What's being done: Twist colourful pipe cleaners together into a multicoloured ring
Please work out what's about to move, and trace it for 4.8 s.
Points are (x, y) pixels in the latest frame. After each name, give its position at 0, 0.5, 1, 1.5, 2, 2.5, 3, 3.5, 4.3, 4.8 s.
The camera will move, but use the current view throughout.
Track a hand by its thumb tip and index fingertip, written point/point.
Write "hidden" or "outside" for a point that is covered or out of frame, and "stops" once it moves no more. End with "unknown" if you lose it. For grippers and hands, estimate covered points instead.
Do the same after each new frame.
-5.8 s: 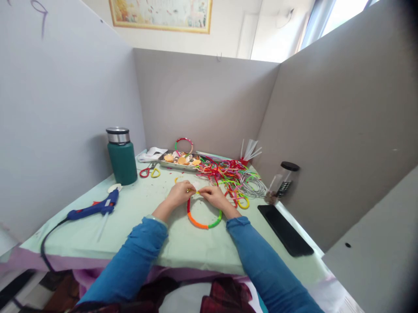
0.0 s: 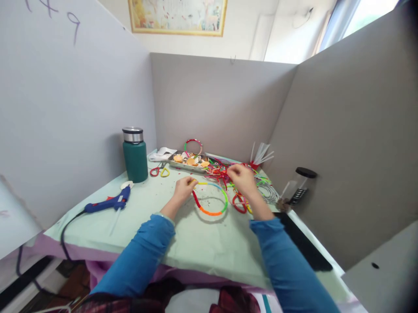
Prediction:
multicoloured pipe cleaner ring: (210, 199) (210, 199) (210, 200) (215, 193) (227, 199) (226, 203) (225, 201) (222, 203) (221, 205) (211, 184)
left hand: (197, 182)/(196, 184) (197, 182)/(197, 184) (197, 183)/(196, 184) (199, 183)/(198, 186) (209, 190)/(205, 194) (209, 188)/(208, 188) (209, 188)/(208, 189) (207, 187)/(208, 188) (209, 191)/(207, 193) (196, 180)/(195, 181)
right hand: (227, 172)/(226, 171) (220, 189)/(218, 192) (221, 187)/(219, 190) (229, 181)/(223, 180) (216, 185)/(214, 189) (217, 186)/(215, 189) (217, 185)/(217, 187) (217, 185)/(214, 186) (215, 187)/(212, 188) (228, 180)/(219, 182)

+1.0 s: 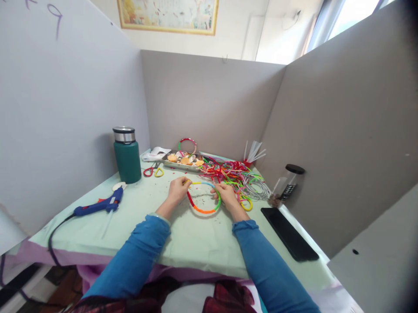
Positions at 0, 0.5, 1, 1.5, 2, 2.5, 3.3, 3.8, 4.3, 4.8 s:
multicoloured pipe cleaner ring: (204, 198) (208, 191) (220, 197) (219, 201) (219, 199) (215, 201) (214, 203) (205, 183) stops
left hand: (190, 182)/(190, 184) (192, 182)/(192, 185) (202, 189)/(199, 193) (202, 187)/(201, 187) (203, 187)/(201, 188) (201, 186)/(201, 187) (203, 190)/(201, 192) (189, 179)/(189, 181) (189, 178)/(189, 179) (188, 177)/(188, 172)
right hand: (215, 185)/(213, 188) (222, 179)/(216, 179) (209, 184)/(208, 188) (210, 184)/(209, 188) (211, 184)/(210, 185) (210, 184)/(208, 185) (208, 185)/(206, 187) (221, 178)/(212, 181) stops

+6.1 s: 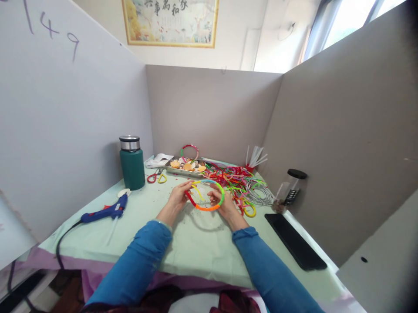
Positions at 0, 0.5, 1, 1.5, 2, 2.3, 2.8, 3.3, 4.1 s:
multicoloured pipe cleaner ring: (206, 196) (216, 206) (217, 207) (214, 208) (211, 212) (212, 211) (214, 209) (212, 202) (210, 201)
left hand: (194, 184)/(194, 182) (203, 195)/(206, 188) (203, 196)/(205, 193) (203, 194)/(201, 198) (202, 194)/(198, 195) (203, 193)/(200, 195) (204, 197)/(204, 198) (200, 192)/(201, 194) (203, 196)/(203, 200)
right hand: (214, 191)/(211, 187) (217, 187)/(213, 189) (216, 188)/(212, 189) (213, 190)/(209, 190) (211, 191)/(207, 192) (211, 191)/(207, 192) (213, 190)/(208, 190) (203, 198)/(203, 200) (205, 198)/(203, 193)

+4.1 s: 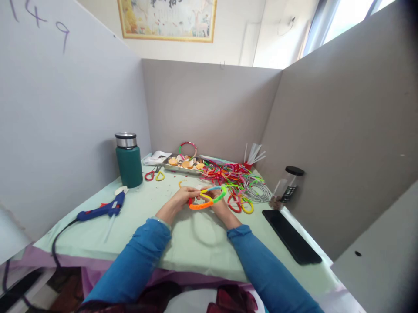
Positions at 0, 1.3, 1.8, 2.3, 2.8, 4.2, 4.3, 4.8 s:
multicoloured pipe cleaner ring: (208, 198) (205, 199) (211, 207) (211, 203) (212, 204) (209, 193) (210, 196) (211, 203)
right hand: (202, 195)/(201, 190) (201, 196)/(199, 191) (203, 193)/(201, 199) (201, 194)/(199, 196) stops

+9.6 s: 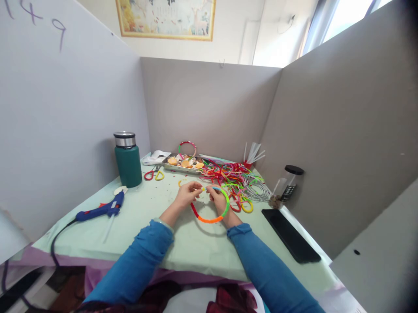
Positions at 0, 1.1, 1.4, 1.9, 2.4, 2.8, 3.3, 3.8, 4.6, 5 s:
multicoloured pipe cleaner ring: (210, 205) (206, 204) (206, 205) (205, 208) (206, 214) stops
red pipe cleaner: hidden hidden hidden (218, 178) (211, 185) (204, 190) (213, 188) (209, 182) (192, 180) (194, 184)
left hand: (204, 190)/(202, 188) (203, 194)/(203, 196) (203, 195)/(202, 197) (197, 196)/(198, 199) (201, 197)/(198, 201) (200, 188)/(199, 195) (215, 180)/(213, 182) (209, 175)/(207, 176) (178, 172)/(175, 173) (186, 174)/(183, 176)
right hand: (209, 187)/(208, 192) (206, 191)/(204, 194) (207, 192)/(204, 194) (220, 184)/(218, 182) (214, 189)/(212, 189) (206, 194)/(202, 195) (207, 196)/(206, 197) (213, 186)/(213, 184) (223, 173)/(222, 174) (207, 187)/(203, 188)

